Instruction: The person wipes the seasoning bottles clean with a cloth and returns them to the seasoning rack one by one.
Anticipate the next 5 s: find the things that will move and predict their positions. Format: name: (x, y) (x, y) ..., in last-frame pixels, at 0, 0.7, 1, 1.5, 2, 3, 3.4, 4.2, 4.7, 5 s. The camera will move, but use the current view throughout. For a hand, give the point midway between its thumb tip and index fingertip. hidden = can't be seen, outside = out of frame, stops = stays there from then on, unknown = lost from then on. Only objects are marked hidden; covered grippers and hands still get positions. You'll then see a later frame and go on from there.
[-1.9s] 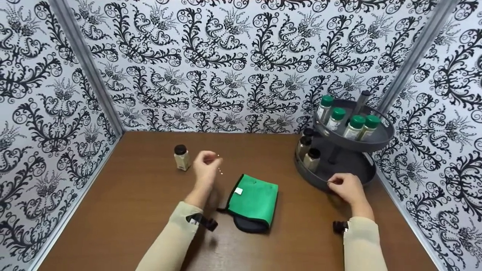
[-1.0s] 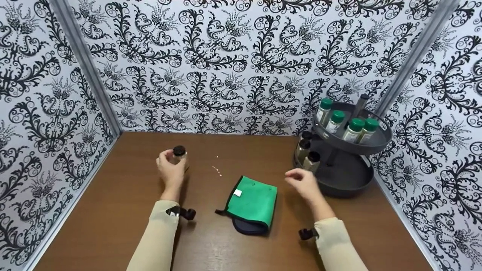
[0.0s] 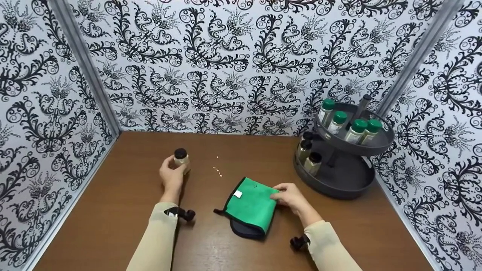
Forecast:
black-capped seasoning bottle: (182, 159) (205, 158) (225, 166) (237, 172) (245, 178) (244, 176) (246, 178) (242, 184) stops
green cloth with black trim: (251, 207) (258, 198) (264, 190) (260, 177) (253, 191) (255, 193) (257, 189) (259, 190) (257, 194) (256, 194)
left hand: (182, 163) (204, 160) (223, 166) (238, 172) (246, 177) (248, 177) (248, 181) (247, 186) stops
right hand: (272, 197) (276, 186) (279, 179) (272, 168) (257, 175) (258, 176) (264, 172) (260, 181) stops

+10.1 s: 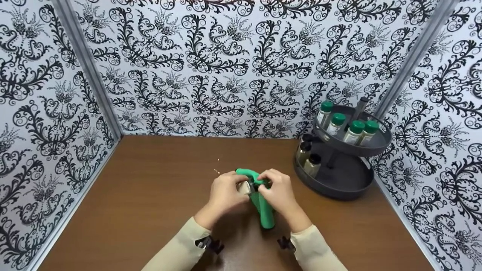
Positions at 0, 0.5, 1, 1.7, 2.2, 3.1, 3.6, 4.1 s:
black-capped seasoning bottle: (245, 187) (245, 185) (249, 177) (248, 176) (249, 176) (248, 176) (235, 177) (229, 183)
green cloth with black trim: (259, 199) (260, 200) (246, 209) (250, 206) (252, 208) (260, 190) (271, 180) (278, 178)
left hand: (248, 190) (247, 188) (250, 178) (250, 177) (251, 178) (249, 178) (235, 179) (228, 184)
right hand: (261, 185) (262, 184) (255, 188) (260, 184) (260, 185) (263, 182) (283, 170) (292, 165)

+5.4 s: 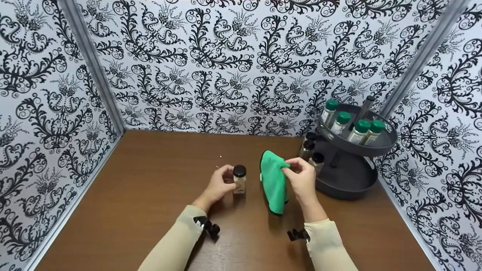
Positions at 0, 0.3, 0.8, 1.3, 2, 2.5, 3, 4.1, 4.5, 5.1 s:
black-capped seasoning bottle: (240, 180) (252, 179) (254, 177) (253, 174) (254, 176) (255, 177) (253, 175) (253, 175) (251, 173) (249, 173)
green cloth with black trim: (273, 181) (264, 184) (262, 199) (259, 201) (264, 184) (267, 189) (264, 191) (263, 192) (256, 204) (259, 202)
left hand: (240, 182) (252, 181) (255, 179) (254, 177) (254, 178) (255, 180) (253, 178) (254, 177) (252, 175) (248, 175)
right hand: (285, 168) (273, 171) (267, 177) (266, 178) (269, 174) (270, 175) (269, 176) (270, 177) (265, 183) (268, 184)

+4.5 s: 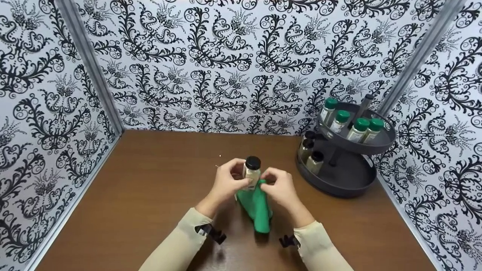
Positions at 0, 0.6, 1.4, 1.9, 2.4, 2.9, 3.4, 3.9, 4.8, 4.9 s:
black-capped seasoning bottle: (252, 172) (249, 172) (236, 178) (234, 178) (239, 179) (254, 177) stops
green cloth with black trim: (256, 203) (259, 201) (279, 179) (276, 180) (273, 182) (268, 188) (261, 197) (265, 181) (258, 203) (260, 202)
left hand: (252, 174) (248, 174) (234, 180) (234, 175) (238, 181) (255, 179) (258, 175) stops
right hand: (265, 182) (268, 183) (293, 166) (289, 167) (285, 168) (276, 172) (270, 177) (272, 172) (269, 182) (270, 179)

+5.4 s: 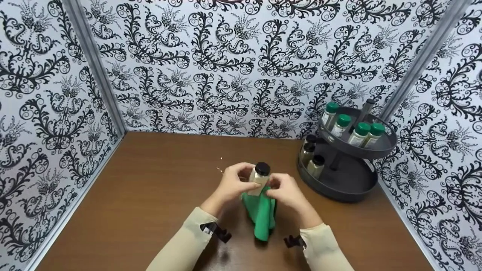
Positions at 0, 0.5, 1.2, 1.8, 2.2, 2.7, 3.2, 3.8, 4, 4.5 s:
black-capped seasoning bottle: (258, 178) (258, 176) (258, 175) (254, 170) (249, 172) (242, 177) (239, 180) stops
green cloth with black trim: (261, 210) (264, 195) (259, 207) (258, 205) (263, 197) (269, 189) (270, 187) stops
left hand: (260, 179) (260, 177) (259, 175) (256, 172) (250, 173) (241, 179) stops
right hand: (270, 188) (273, 179) (269, 184) (266, 186) (271, 182) (280, 175) (283, 173) stops

